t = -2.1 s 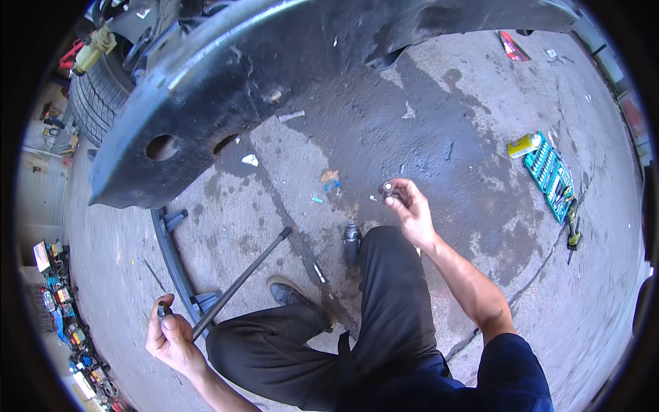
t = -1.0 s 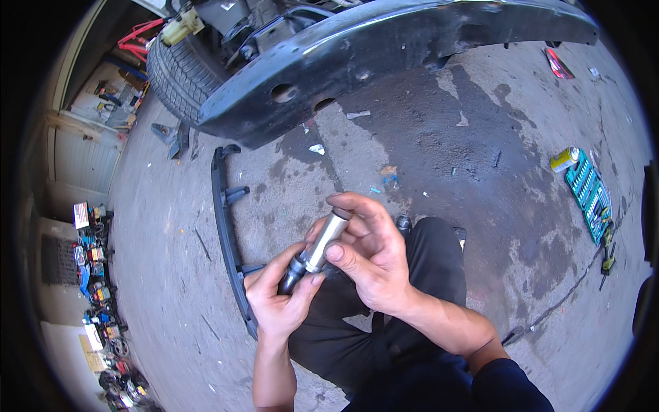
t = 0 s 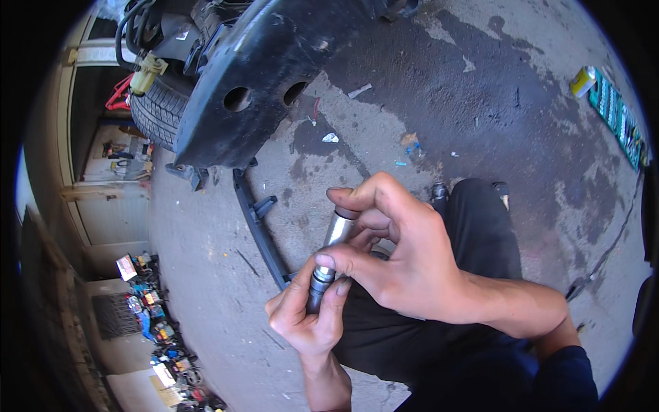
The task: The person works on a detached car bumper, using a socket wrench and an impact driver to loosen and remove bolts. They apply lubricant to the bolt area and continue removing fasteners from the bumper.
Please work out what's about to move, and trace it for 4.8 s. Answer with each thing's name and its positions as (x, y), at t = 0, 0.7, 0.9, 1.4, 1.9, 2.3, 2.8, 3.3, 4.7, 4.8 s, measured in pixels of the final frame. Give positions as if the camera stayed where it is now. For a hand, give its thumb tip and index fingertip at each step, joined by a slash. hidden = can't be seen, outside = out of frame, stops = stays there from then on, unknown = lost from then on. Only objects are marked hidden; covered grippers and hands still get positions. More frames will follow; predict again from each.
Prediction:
long L-shaped socket wrench handle: (319, 290) (304, 290) (334, 262) (303, 280) (356, 288) (330, 271) (325, 256) (304, 199) hidden hidden
deep chrome socket: (338, 233) (337, 246) (314, 248) (264, 237) (376, 257) (355, 244) (357, 223) (336, 167) (382, 271) (390, 273)
left hand: (343, 279)/(316, 256) (341, 275)/(309, 239) (324, 278)/(303, 254) (276, 260)/(271, 243) (376, 281)/(357, 265) (354, 269)/(341, 248) (351, 255)/(341, 235) (327, 196)/(323, 184) (389, 288)/(343, 277) (393, 289)/(347, 278)
right hand: (329, 257)/(341, 208) (362, 232)/(355, 192) (333, 229)/(326, 200) (309, 208)/(311, 161) (398, 236)/(387, 225) (373, 209)/(362, 187) (255, 24)/(270, 20) (166, 89)/(178, 66) (390, 255)/(419, 266) (398, 253)/(425, 264)

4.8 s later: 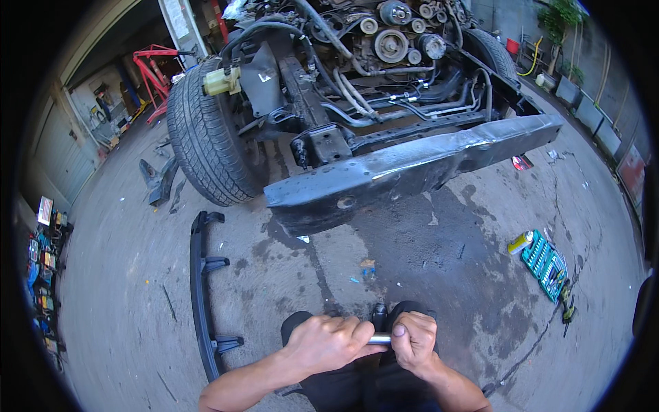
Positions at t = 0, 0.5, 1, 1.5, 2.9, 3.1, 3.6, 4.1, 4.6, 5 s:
long L-shaped socket wrench handle: hidden hidden hidden hidden (298, 342) (302, 353) (263, 322) (269, 348) (250, 312) (262, 322)
deep chrome socket: (380, 339) (375, 327) (379, 317) (385, 314) (322, 321) (338, 319) (237, 338) (195, 376) (233, 344) (284, 371)
left hand: (381, 348)/(351, 338) (376, 337)/(348, 328) (374, 329)/(372, 298) (379, 327)/(387, 310) (329, 337)/(351, 333) (346, 350)/(363, 351) (252, 359)/(276, 364) (198, 379)/(216, 386) (234, 349)/(229, 349) (286, 375)/(281, 371)
right hand: (388, 327)/(401, 337) (383, 321)/(387, 326) (382, 321)/(378, 307) (395, 331)/(392, 285) (364, 360)/(364, 355) (393, 369)/(381, 337) (260, 385)/(256, 371) (344, 358)/(343, 353) (415, 333)/(417, 322) (392, 329)/(392, 320)

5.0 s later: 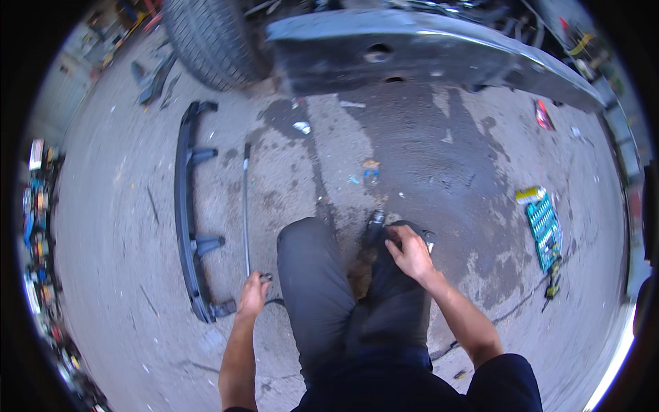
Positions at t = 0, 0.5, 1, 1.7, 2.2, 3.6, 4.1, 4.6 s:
long L-shaped socket wrench handle: (246, 218) (266, 217) (260, 211) (258, 215) (258, 212) (268, 201) (250, 190) (313, 251)
deep chrome socket: (265, 278) (317, 271) (309, 261) (304, 254) (305, 254) (271, 255) (208, 215) (280, 188)
short chrome extension bar: (335, 246) (335, 246) (328, 245) (295, 212) (325, 232) (335, 248) stops
left hand: (266, 283)/(261, 277) (311, 279)/(307, 270) (300, 268)/(298, 262) (295, 261)/(297, 260) (295, 261)/(294, 258) (281, 255)/(276, 248) (187, 195)/(214, 208) (241, 149)/(305, 183)
right hand: (390, 243)/(392, 233) (345, 247)/(339, 245) (331, 245)/(335, 242) (297, 232)/(300, 229) (332, 238)/(340, 236) (290, 259)/(286, 244) (234, 241)/(242, 229) (299, 261)/(311, 238)

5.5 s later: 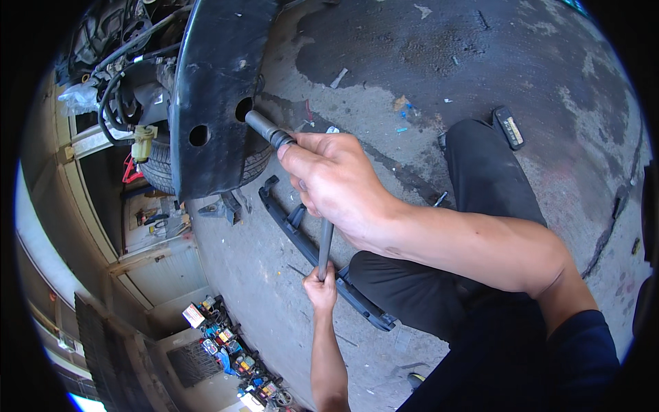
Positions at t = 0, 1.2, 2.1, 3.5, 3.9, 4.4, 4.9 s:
long L-shaped socket wrench handle: (325, 242) (277, 248) (328, 256) (317, 222) (318, 220) (336, 234) (349, 266)
deep chrome socket: (262, 125) (254, 113) (273, 108) (268, 114) (263, 115) (280, 129) hidden
left hand: (329, 262)/(329, 278) (274, 303)/(265, 309) (304, 317)/(311, 320) (277, 313)/(278, 316) (287, 308)/(285, 310) (303, 311)/(301, 313) (316, 332)/(314, 331)
right hand: (283, 149)/(281, 176) (272, 115)/(262, 130) (277, 101)/(283, 125) (265, 112)/(273, 120) (261, 114)/(272, 125) (269, 133)/(282, 130) (291, 144)/(306, 140)

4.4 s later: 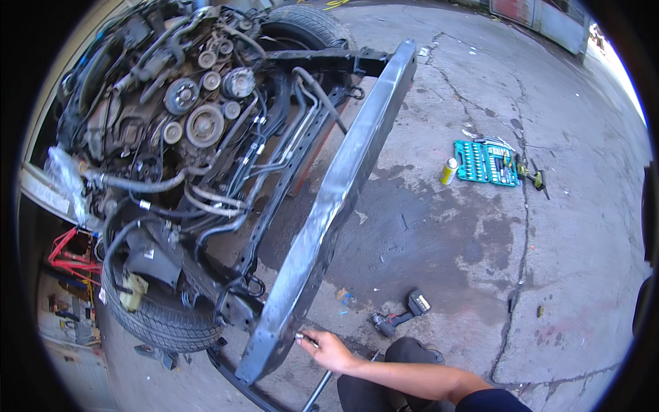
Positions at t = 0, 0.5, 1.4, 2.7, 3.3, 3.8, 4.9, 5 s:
long L-shaped socket wrench handle: (318, 389) (332, 407) outside outside outside outside outside outside
right hand: (297, 340)/(297, 334) (312, 346)/(317, 342) (304, 343)/(309, 339) (347, 349)/(342, 348) (332, 353)/(337, 353) (339, 354)/(336, 355) (329, 347)/(336, 344) (320, 348)/(325, 343)

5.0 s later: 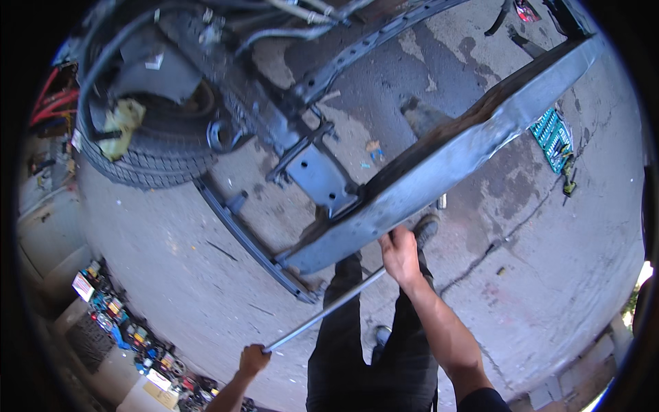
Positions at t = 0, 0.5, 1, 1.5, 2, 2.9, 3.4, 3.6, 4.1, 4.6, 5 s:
long L-shaped socket wrench handle: (327, 311) (338, 351) (338, 289) (337, 289) (413, 315) (548, 144) (540, 18) (575, 115) (606, 130) hidden (596, 134)
deep chrome socket: hidden hidden hidden hidden (484, 237) (598, 89) (601, 67) (594, 57) (587, 55) (583, 58) (569, 55)
left hand: (268, 351)/(262, 353) outside (284, 315)/(282, 313) (289, 315)/(286, 313) (321, 345)/(312, 345) (453, 191)/(452, 210) (484, 208)/(487, 229) (530, 247)/(528, 262) (619, 239)/(615, 252) unknown
right hand: (377, 229)/(379, 223) (371, 224)/(366, 229) (391, 228)/(387, 226) (386, 236)/(388, 228) (488, 254)/(488, 245) (597, 109)/(593, 101) (601, 79)/(597, 74) (595, 69)/(589, 64) (594, 68)/(587, 63) (590, 66)/(583, 65) (574, 55)/(566, 65)

